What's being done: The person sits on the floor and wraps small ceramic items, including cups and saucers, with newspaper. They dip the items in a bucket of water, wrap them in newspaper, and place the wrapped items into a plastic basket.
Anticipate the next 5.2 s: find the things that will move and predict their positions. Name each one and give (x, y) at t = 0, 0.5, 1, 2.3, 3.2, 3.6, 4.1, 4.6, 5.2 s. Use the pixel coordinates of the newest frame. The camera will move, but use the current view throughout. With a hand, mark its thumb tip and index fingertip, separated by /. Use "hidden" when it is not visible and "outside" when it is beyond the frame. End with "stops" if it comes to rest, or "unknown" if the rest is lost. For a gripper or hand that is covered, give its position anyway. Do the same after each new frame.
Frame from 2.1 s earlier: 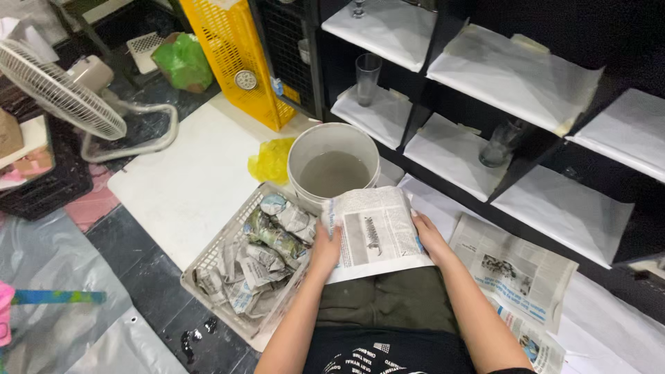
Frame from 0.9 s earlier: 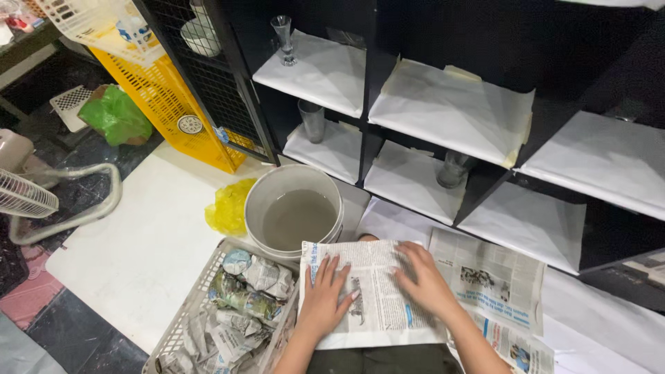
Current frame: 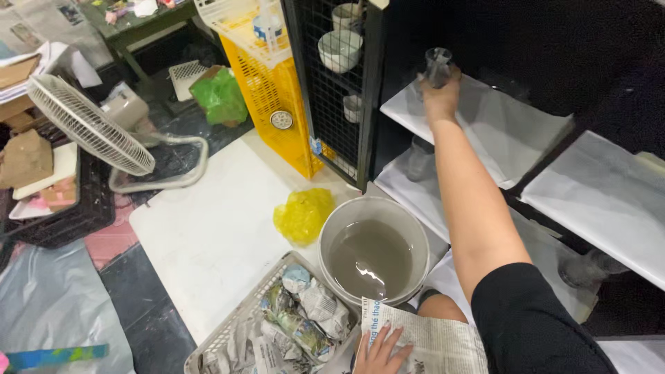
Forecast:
newspaper sheet with blue headline: (426, 343) (426, 339) (389, 333) (401, 348) (405, 352) (407, 357) (411, 362) (409, 354) (413, 370)
small clear stemmed glass: (436, 70) (373, 215) hidden (373, 242) (379, 232) (373, 230) (377, 238) (428, 269) outside
left hand: (403, 356)/(405, 342) (396, 364)/(395, 332) (378, 356)/(381, 353) (376, 355)/(368, 320) (372, 351)/(364, 317) (375, 356)/(367, 321) (379, 357)/(374, 325) (362, 342)/(330, 322) (356, 348)/(345, 333)
right hand: (422, 82)/(442, 67) (370, 226)/(375, 210) (380, 258)/(378, 257) (387, 247)/(389, 241) (375, 231)/(378, 227) (368, 229)/(368, 226) (371, 239)/(376, 235) (419, 271)/(410, 257) outside/(462, 344)

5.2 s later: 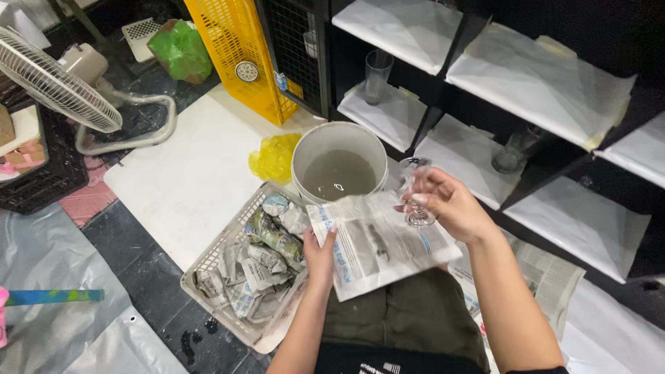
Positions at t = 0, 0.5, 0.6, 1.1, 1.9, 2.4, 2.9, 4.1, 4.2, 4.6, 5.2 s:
newspaper sheet with blue headline: (380, 242) (381, 244) (380, 251) (396, 243) (413, 235) (412, 240) (413, 235) (402, 236) (401, 233) (406, 225) (401, 230)
small clear stemmed glass: (418, 191) (415, 244) (401, 249) (394, 266) (396, 274) (398, 277) hidden hidden hidden hidden hidden
left hand: (332, 230)/(323, 224) (341, 259)/(352, 256) (344, 265)/(355, 263) (351, 288)/(347, 268) (372, 280)/(374, 269) (376, 302)/(377, 273) (383, 294)/(387, 262) (406, 283)/(409, 263) (405, 277)/(410, 264) (409, 253)/(403, 248) (400, 270)/(395, 251)
right hand: (415, 198)/(405, 178) (415, 252)/(416, 229) (401, 263)/(403, 240) (392, 281)/(397, 265) (400, 285)/(404, 268) (408, 322)/(406, 288) (418, 283)/(417, 277) (418, 285)/(416, 265) (418, 284)/(418, 263) (430, 281)/(437, 266) (418, 256)/(418, 249)

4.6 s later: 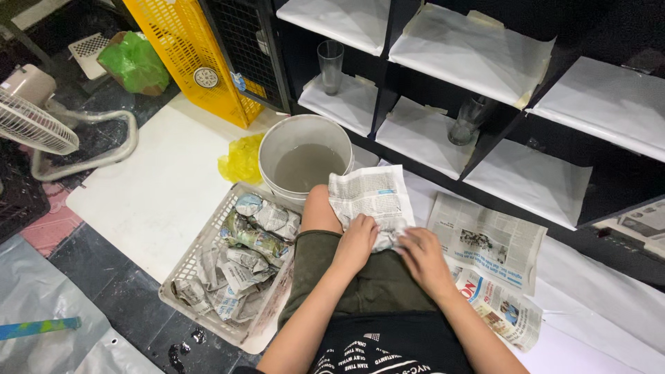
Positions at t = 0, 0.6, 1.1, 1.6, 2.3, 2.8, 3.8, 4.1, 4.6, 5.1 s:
newspaper sheet with blue headline: (372, 203) (368, 208) (368, 210) (373, 209) (371, 207) (376, 193) (275, 234) (260, 256) (246, 255) (251, 260)
left hand: (378, 229)/(372, 226) (371, 246)/(365, 229) (371, 238)/(360, 216) (364, 230)/(355, 209) (356, 216)/(347, 199) (354, 190)/(340, 177) (251, 216)/(241, 235) (236, 238)/(224, 256) (262, 259)/(254, 258) (246, 279)/(244, 284)
right hand: (399, 252)/(403, 236) (386, 231)/(386, 224) (394, 230)/(392, 215) (392, 225)/(393, 211) (390, 198)/(393, 202) (384, 202)/(386, 182) (293, 224)/(294, 196) (292, 213)/(289, 201) (264, 251)/(258, 248) (272, 264)/(271, 261)

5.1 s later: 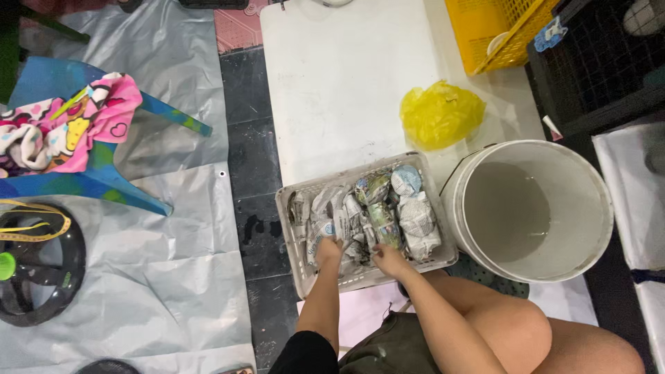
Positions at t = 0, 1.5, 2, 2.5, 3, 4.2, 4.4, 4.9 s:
green newspaper sheet with colour photo: hidden (302, 210) (316, 203) (464, 239) outside outside outside outside
left hand: (342, 240)/(336, 240) (301, 227)/(292, 208) (317, 211)/(313, 210) (411, 261)/(372, 211) (496, 315)/(494, 304) outside outside outside/(524, 361)
right hand: (372, 255)/(373, 247) (370, 267)/(371, 252) (348, 261)/(362, 226) (468, 260)/(467, 246) outside outside outside outside

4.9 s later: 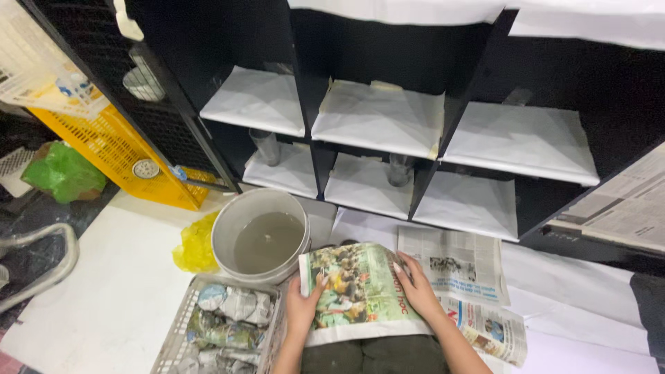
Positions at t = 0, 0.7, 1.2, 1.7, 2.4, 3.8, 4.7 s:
green newspaper sheet with colour photo: (359, 291) (374, 214) (405, 179) (394, 183) (374, 220) (340, 303) (374, 285)
blue and white ceramic saucer: hidden outside outside outside (372, 66) (362, 294) hidden
left hand: (323, 282)/(311, 276) (313, 200)/(317, 194) (343, 159)/(346, 152) (338, 159)/(343, 155) (324, 201)/(325, 195) (303, 291)/(303, 284) (379, 299)/(351, 259)
right hand: (398, 272)/(398, 254) (448, 211)/(458, 191) (458, 23)/outside outside (402, 115)/(387, 100) (379, 297)/(373, 277) (394, 278)/(401, 267)

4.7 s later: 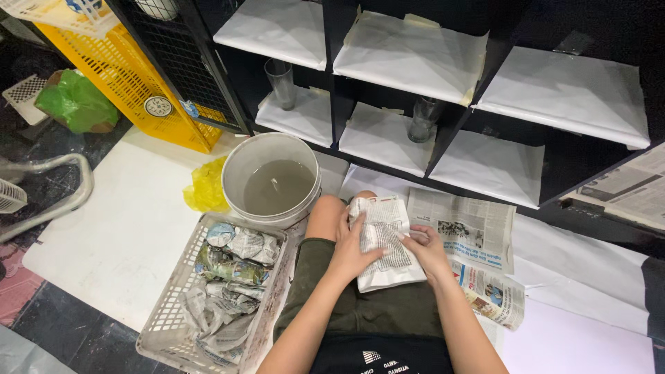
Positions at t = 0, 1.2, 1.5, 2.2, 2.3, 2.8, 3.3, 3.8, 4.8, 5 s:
green newspaper sheet with colour photo: (382, 242) (367, 217) (365, 222) (394, 227) (394, 239) (390, 242) (385, 241) (394, 241) (324, 235) (286, 241)
left hand: (387, 255)/(362, 213) (364, 242)/(377, 226) (356, 258)/(382, 234) (380, 246)/(375, 223) (381, 246)/(386, 229) (391, 241)/(386, 222) (356, 240)/(374, 211) (377, 238)/(383, 206) (328, 256)/(313, 218) (296, 262)/(285, 237)
right hand: (403, 238)/(411, 228) (367, 302)/(393, 236) (376, 265)/(381, 243) (402, 246)/(415, 221) (400, 248)/(416, 220) (408, 234)/(410, 227) (399, 235)/(396, 218) (391, 228)/(396, 222) (322, 210)/(310, 214) (280, 220)/(284, 209)

